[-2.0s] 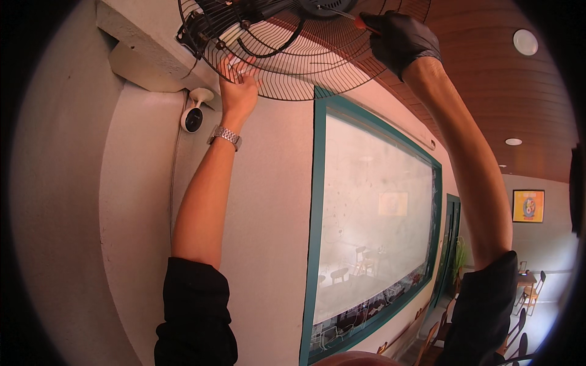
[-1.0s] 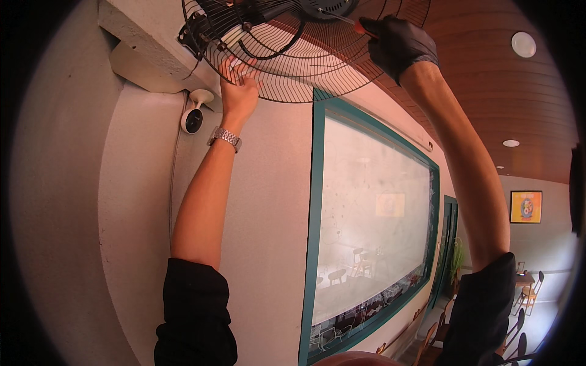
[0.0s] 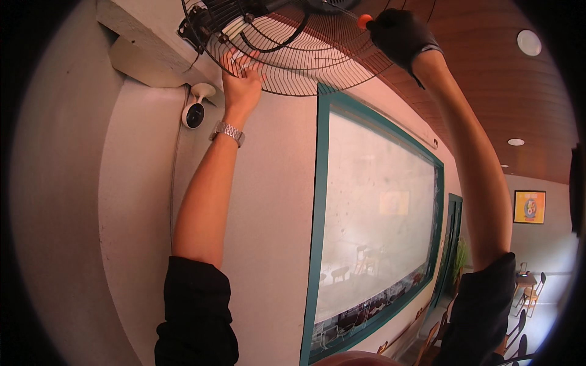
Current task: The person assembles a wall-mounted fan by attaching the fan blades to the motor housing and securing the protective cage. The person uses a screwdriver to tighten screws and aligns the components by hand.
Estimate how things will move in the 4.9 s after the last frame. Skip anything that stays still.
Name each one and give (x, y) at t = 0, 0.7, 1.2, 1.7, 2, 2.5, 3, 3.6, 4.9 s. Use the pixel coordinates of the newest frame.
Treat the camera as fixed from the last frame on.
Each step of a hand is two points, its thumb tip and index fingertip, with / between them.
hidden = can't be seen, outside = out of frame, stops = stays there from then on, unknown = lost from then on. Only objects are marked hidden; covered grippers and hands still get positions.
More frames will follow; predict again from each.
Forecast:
orange and black screwdriver: (365, 22) (358, 19) (364, 23) (369, 18) (369, 21) (366, 22) (360, 20) (374, 21) (386, 13)
right hand: (376, 26)/(374, 21) (366, 23)/(371, 23) (372, 30)/(372, 25) (368, 22)/(377, 40) (372, 26)/(374, 22) (369, 22)/(374, 26) (366, 24)/(368, 24) (373, 16)/(387, 32) (395, 13)/(391, 13)

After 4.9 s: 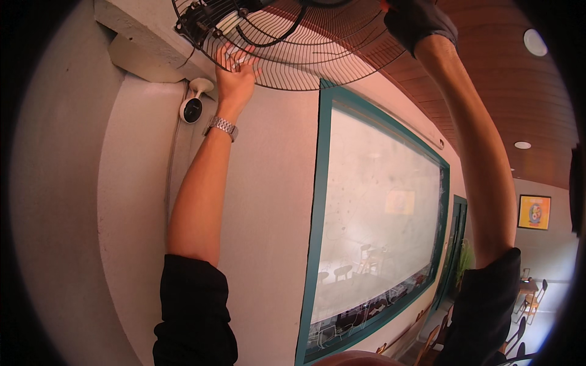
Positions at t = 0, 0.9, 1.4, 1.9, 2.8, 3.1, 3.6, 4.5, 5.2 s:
orange and black screwdriver: (385, 5) (386, 5) (392, 5) (400, 10) (405, 15) (406, 14) (407, 12) (403, 12) (394, 5)
right hand: (394, 5)/(391, 5) (395, 5)/(390, 5) (401, 7)/(397, 2) (412, 17)/(403, 0) (411, 23)/(414, 21) (412, 22)/(418, 23) (413, 22)/(417, 21) (413, 24)/(414, 21) (405, 12)/(404, 6)

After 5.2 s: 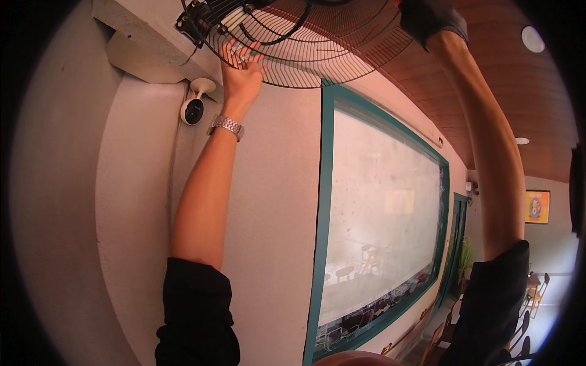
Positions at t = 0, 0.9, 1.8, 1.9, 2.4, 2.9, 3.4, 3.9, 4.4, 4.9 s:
orange and black screwdriver: (397, 3) hidden outside outside outside outside outside (424, 340) (384, 330) (314, 304)
silver three-blade fan propeller: hidden hidden hidden hidden hidden hidden hidden (443, 328) (410, 302) (367, 292)
left hand: (254, 62)/(237, 39) (224, 111)/(208, 91) outside outside outside outside outside (437, 343)/(441, 324) (398, 323)/(399, 309) (331, 301)/(330, 293)
right hand: (409, 10)/(408, 4) (425, 169)/(415, 139) outside outside unknown

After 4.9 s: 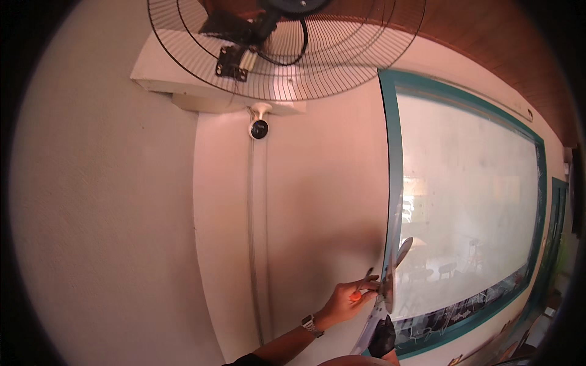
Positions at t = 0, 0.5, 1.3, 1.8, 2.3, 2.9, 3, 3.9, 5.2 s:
orange and black screwdriver: (358, 293) (337, 209) (277, 37) (264, 42) (268, 37) (264, 36) (265, 35) (267, 31) (270, 27)
silver three-blade fan propeller: (385, 288) (311, 261) outside outside outside outside outside outside (286, 1)
left hand: (376, 293)/(377, 285) (295, 266)/(298, 261) outside outside/(276, 0) outside outside outside outside outside
right hand: (379, 320)/(376, 312) (336, 296)/(336, 294) (350, 31)/(356, 27) (333, 30)/(338, 27) (334, 27)/(335, 24) (330, 30)/(341, 24) (328, 27)/(340, 14) (306, 5)/outside (310, 1)/outside

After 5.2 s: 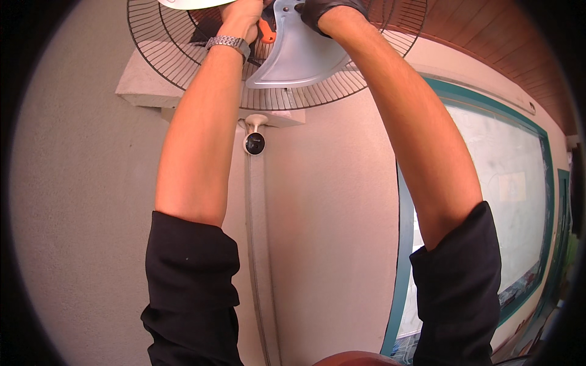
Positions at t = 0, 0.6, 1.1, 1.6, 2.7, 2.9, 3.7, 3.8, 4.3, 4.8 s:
orange and black screwdriver: (265, 30) (267, 27) (267, 27) (270, 56) hidden hidden (234, 165) (271, 148) (310, 69) hidden
silver three-blade fan propeller: (281, 5) (283, 4) (284, 5) (299, 5) (273, 1) (276, 6) outside outside outside outside
left hand: outside outside outside (281, 1)/(274, 7) outside outside outside outside outside outside
right hand: outside (305, 2)/outside (306, 1)/outside outside (242, 17)/(247, 18) (208, 6)/(227, 6) (249, 218)/(223, 215) (281, 184)/(252, 182) (324, 72)/(321, 65) (334, 64)/(325, 52)

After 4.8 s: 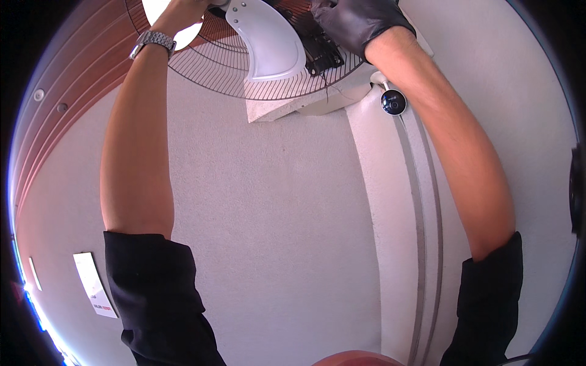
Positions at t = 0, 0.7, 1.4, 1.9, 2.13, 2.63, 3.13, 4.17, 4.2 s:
right hand: outside outside outside outside outside outside outside outside/(297, 1) outside/(296, 1)

